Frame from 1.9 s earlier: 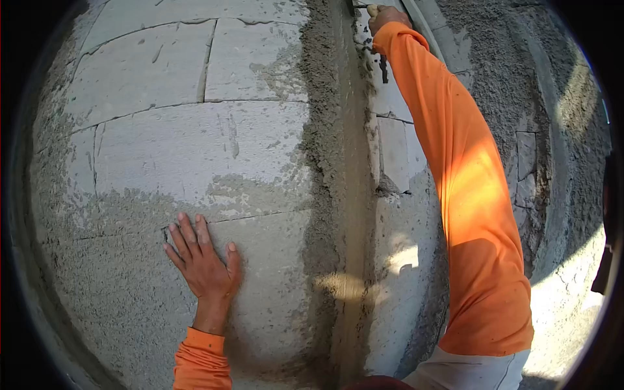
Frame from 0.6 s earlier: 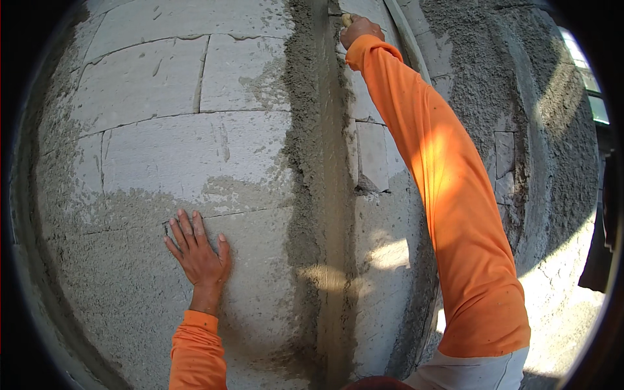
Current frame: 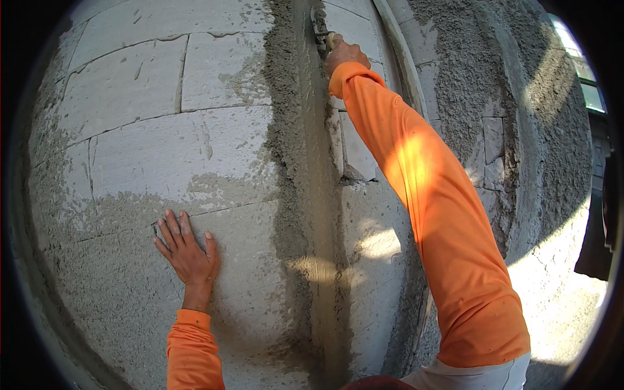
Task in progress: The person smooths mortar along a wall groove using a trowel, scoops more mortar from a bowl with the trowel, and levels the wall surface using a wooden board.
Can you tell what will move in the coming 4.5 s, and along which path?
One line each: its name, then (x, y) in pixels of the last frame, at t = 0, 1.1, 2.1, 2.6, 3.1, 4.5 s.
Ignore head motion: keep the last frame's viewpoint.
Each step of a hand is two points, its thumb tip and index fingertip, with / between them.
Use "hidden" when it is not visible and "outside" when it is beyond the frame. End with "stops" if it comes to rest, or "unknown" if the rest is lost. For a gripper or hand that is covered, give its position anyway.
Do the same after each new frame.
steel trowel with wooden handle: (322, 32) (326, 29) (336, 84) (336, 123) (364, 149) (338, 204)
right hand: (341, 59)/(337, 42) (326, 40)/(335, 31) (339, 119)/(352, 94) (340, 168)/(350, 136) (365, 185)/(375, 155) (342, 254)/(354, 226)

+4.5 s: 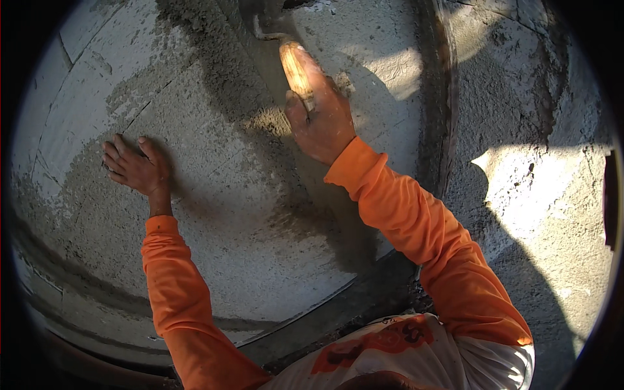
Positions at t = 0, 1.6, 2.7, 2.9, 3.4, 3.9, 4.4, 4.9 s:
steel trowel with wooden handle: (267, 35) (308, 144) (316, 166) (316, 167) (337, 218) (339, 203) (340, 202) (352, 236)
right hand: (294, 98)/(303, 57) (326, 191)/(344, 161) (333, 207)/(349, 184) (334, 204)/(347, 185) (348, 244)/(357, 232) (346, 228)/(356, 217) (350, 229)/(359, 220) (357, 258)/(366, 248)

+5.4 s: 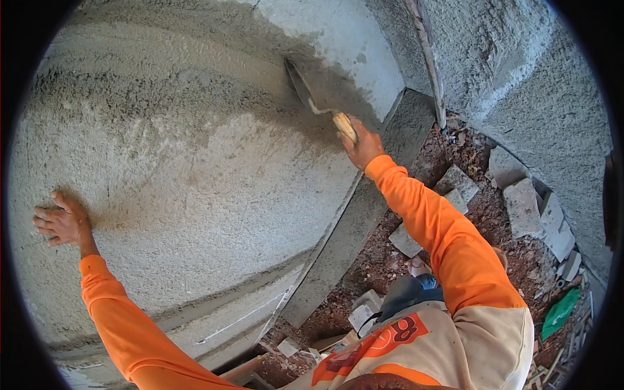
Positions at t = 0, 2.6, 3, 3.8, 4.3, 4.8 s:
steel trowel with wooden handle: (317, 108) (394, 150) (350, 116) (366, 125) (352, 122) (347, 122)
right hand: (340, 134)/(349, 114) (404, 172)/(406, 169) (370, 135)/(374, 119) (375, 140)/(380, 127) (366, 137)/(371, 123) (364, 138)/(369, 124)

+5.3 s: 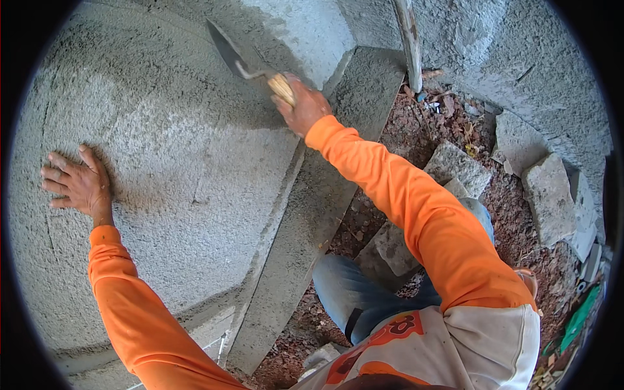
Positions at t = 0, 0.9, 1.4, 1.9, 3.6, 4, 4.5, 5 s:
steel trowel with wooden handle: (247, 74) (291, 112) (319, 113) (313, 119) (365, 155) (443, 139) (582, 142) hidden
right hand: (281, 101)/(291, 78) (318, 136)/(325, 117) (333, 132)/(339, 122) (328, 142)/(337, 130) (374, 165)/(383, 166) (449, 190)/(451, 179) (574, 132)/(573, 151) unknown

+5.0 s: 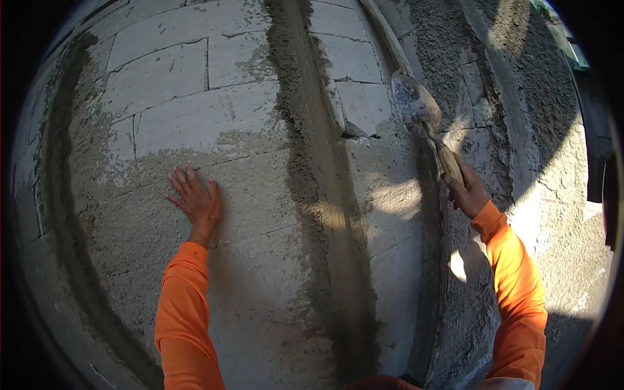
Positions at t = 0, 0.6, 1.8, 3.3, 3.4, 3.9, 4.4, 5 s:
steel trowel with wooden handle: (425, 125) (317, 1) outside (290, 12) (292, 17) (304, 8) (300, 19) (313, 16)
right hand: (448, 178)/(449, 155) (321, 5)/(328, 3) (297, 3)/outside (301, 26)/(305, 19) (310, 34)/(313, 25) (315, 22)/(319, 11) (313, 37)/(315, 23) (331, 35)/(333, 22)

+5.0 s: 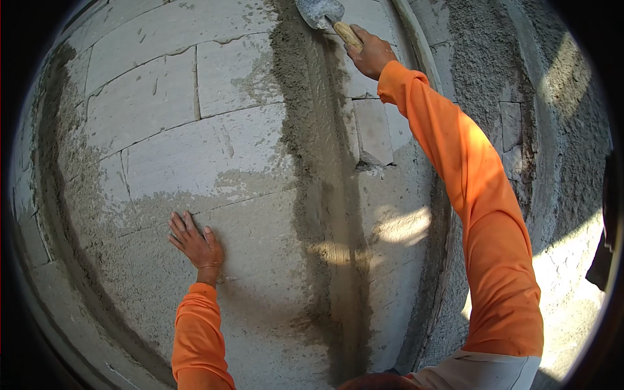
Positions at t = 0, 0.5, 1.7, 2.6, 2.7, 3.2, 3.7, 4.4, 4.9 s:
steel trowel with wooden handle: (329, 19) (296, 72) (319, 155) (333, 127) (324, 147) (349, 146) (347, 158) (345, 250) (358, 195)
right hand: (350, 47)/(354, 28) (324, 115)/(324, 86) (359, 197)/(353, 166) (356, 172)/(355, 140) (352, 201)/(351, 169) (373, 196)/(376, 167) (365, 200)/(367, 171) (368, 302)/(373, 276) (360, 236)/(368, 224)

